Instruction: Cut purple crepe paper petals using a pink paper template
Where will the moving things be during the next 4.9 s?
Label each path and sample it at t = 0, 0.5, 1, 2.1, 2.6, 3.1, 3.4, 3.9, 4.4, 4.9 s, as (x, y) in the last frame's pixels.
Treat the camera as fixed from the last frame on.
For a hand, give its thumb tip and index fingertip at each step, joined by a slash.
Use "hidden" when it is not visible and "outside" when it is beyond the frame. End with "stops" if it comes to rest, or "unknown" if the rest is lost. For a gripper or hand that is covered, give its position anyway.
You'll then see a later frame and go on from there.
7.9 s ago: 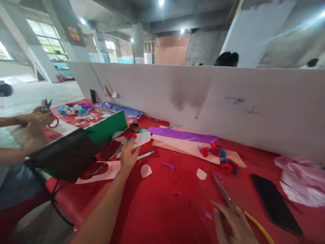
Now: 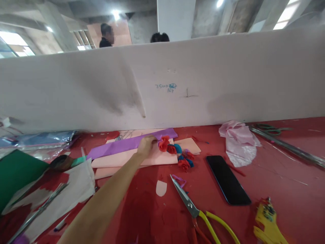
pair of red paper roses: (161, 143) hidden hidden hidden hidden (133, 150) (132, 148) (139, 150) (159, 142) (175, 137)
red paper rose with blue base: (174, 149) (174, 149) (176, 139) hidden hidden (156, 148) (152, 146) (159, 146) (176, 138) (191, 132)
red paper rose with blue base: (185, 162) (185, 162) (185, 162) (185, 162) (184, 164) (187, 162) (182, 167) (178, 153) (169, 161) (184, 143)

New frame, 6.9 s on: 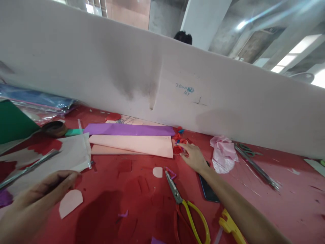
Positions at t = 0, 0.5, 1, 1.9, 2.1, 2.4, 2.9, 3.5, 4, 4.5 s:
long purple crepe paper strip: (130, 130) (130, 130) (130, 130) (130, 130) (130, 130) (130, 130) (130, 130) (130, 130) (135, 129) (138, 98)
right hand: (182, 152)/(178, 145) (194, 151)/(193, 152) (219, 144)/(217, 146) unknown

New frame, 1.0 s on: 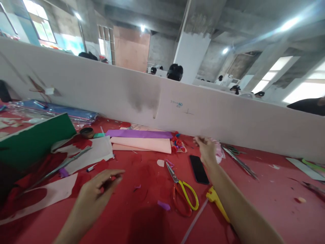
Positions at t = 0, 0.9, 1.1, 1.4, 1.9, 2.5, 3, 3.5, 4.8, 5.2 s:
long purple crepe paper strip: (139, 134) (139, 134) (139, 134) (139, 134) (139, 134) (139, 134) (143, 133) (147, 110) outside outside
right hand: (196, 135)/(197, 137) outside outside outside (185, 196)/(183, 184) (183, 191)/(179, 183) unknown

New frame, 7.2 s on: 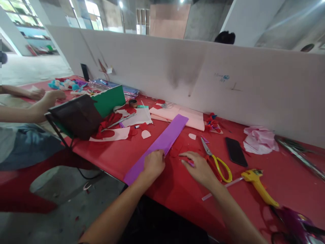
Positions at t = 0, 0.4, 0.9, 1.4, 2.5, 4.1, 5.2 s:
long purple crepe paper strip: (160, 146) (165, 145) (165, 145) (165, 142) (164, 150) (168, 153) (173, 141)
left hand: (162, 157)/(164, 157) (163, 165)/(167, 165) (146, 176)/(150, 170) (142, 172)/(150, 171) (137, 196)/(141, 201) (134, 198)/(139, 191) (180, 115)/(178, 116)
right hand: (184, 157)/(179, 154) (181, 159)/(168, 151) (164, 185)/(153, 176) (160, 177)/(152, 163) (155, 199)/(143, 188) (165, 205)/(158, 196) (217, 161)/(210, 158)

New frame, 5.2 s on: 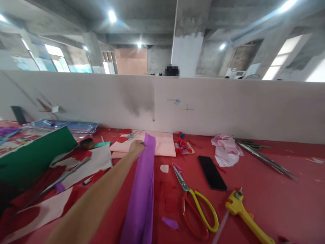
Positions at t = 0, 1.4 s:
left hand: (147, 146)/(145, 148) (135, 234)/(139, 223)
right hand: (192, 215)/(184, 211) outside/(137, 238)

